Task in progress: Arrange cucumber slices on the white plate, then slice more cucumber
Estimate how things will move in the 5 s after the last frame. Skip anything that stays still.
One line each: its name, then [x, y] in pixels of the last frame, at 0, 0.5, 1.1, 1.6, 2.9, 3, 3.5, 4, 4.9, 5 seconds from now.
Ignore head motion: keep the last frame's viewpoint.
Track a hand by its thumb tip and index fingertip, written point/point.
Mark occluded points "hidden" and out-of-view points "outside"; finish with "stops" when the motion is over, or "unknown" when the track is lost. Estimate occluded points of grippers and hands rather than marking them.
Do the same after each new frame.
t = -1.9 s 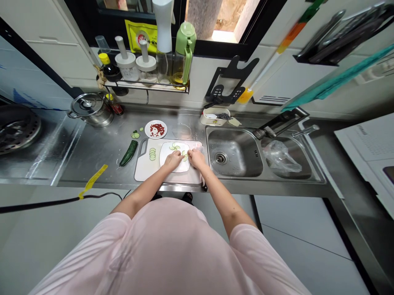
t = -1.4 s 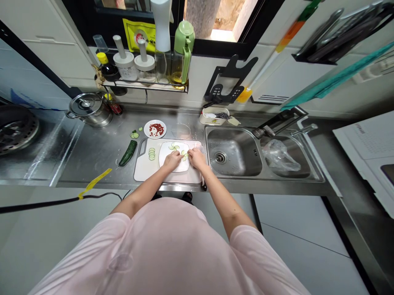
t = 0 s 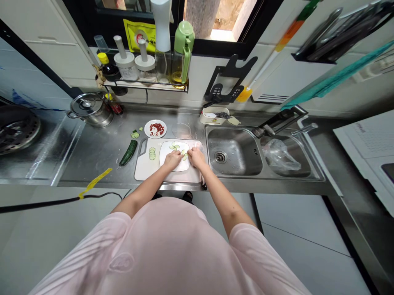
thin cucumber slice: hidden hidden hidden [152, 156] [151, 155] [151, 155] [167, 152] [172, 152] stops
left hand: [181, 157]/[183, 158] [180, 158]/[183, 157] [170, 163]/[173, 161] [156, 162]/[158, 160] [152, 156]/[150, 157] [153, 154]/[151, 155] [166, 151]/[165, 149] [172, 155]/[170, 151] [169, 151]/[172, 151] [170, 150]/[172, 149]
right hand: [189, 154]/[188, 155] [192, 153]/[189, 152] [192, 154]/[188, 153] [190, 159]/[186, 157] [189, 163]/[185, 161] [189, 162]/[185, 161] [179, 155]/[176, 152] [175, 152]/[173, 153] stops

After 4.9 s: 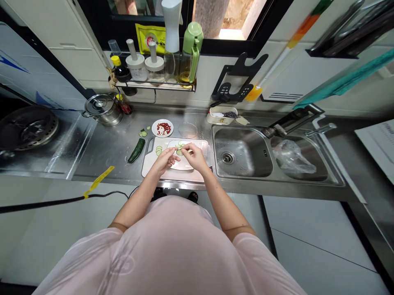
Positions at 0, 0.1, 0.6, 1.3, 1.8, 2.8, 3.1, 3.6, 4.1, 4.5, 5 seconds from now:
thin cucumber slice: [179, 152] [179, 152] [179, 148] [181, 150] [179, 159] stops
left hand: [176, 148]/[178, 149] [177, 148]/[179, 147] [180, 148]/[177, 142] [180, 151]/[179, 146] [179, 160]/[180, 155] [177, 162]/[180, 158] stops
right hand: [183, 150]/[182, 151] [182, 150]/[182, 152] [183, 151]/[182, 153] [183, 154]/[183, 156] [182, 161]/[182, 162] [182, 163]/[181, 165] stops

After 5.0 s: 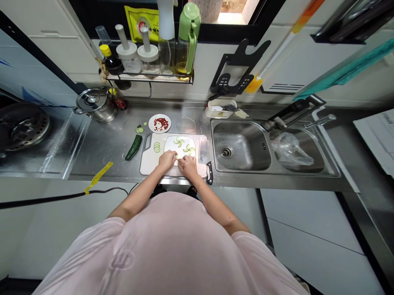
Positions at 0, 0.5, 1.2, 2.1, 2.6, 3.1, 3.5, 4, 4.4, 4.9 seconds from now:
thin cucumber slice: hidden hidden [156, 150] [156, 150] [155, 150] [163, 149] [170, 147] [171, 147] [171, 150] [172, 146]
left hand: [176, 158]/[177, 155] [176, 158]/[177, 155] [174, 157]/[176, 154] [159, 154]/[158, 152] [157, 152]/[154, 150] [162, 149]/[160, 147] [170, 149]/[168, 145] [167, 142]/[170, 146] [170, 145]/[172, 149] [170, 147]/[171, 142]
right hand: [180, 162]/[179, 162] [180, 162]/[178, 162] [181, 160]/[179, 158] [184, 160]/[182, 160] [184, 159]/[182, 160] [183, 155]/[180, 154] [172, 148]/[171, 147] [173, 144]/[173, 145] [173, 145]/[173, 148] [174, 146]/[175, 149]

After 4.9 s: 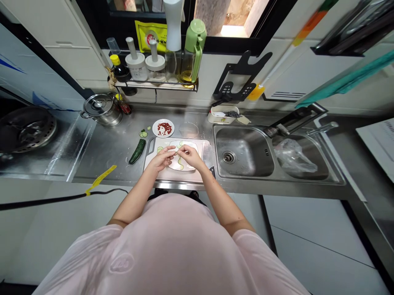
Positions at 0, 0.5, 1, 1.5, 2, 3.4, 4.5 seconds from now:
thin cucumber slice: [177, 152] [177, 150] [180, 155] [181, 161] stops
left hand: [175, 153]/[175, 147] [178, 155]/[176, 146] [180, 158]/[179, 152] [178, 164]/[178, 161] [178, 166]/[178, 164] [180, 169]/[182, 167] [180, 168]/[182, 166]
right hand: [179, 152]/[179, 154] [179, 153]/[179, 155] [180, 156]/[181, 157] [183, 161]/[183, 161] stops

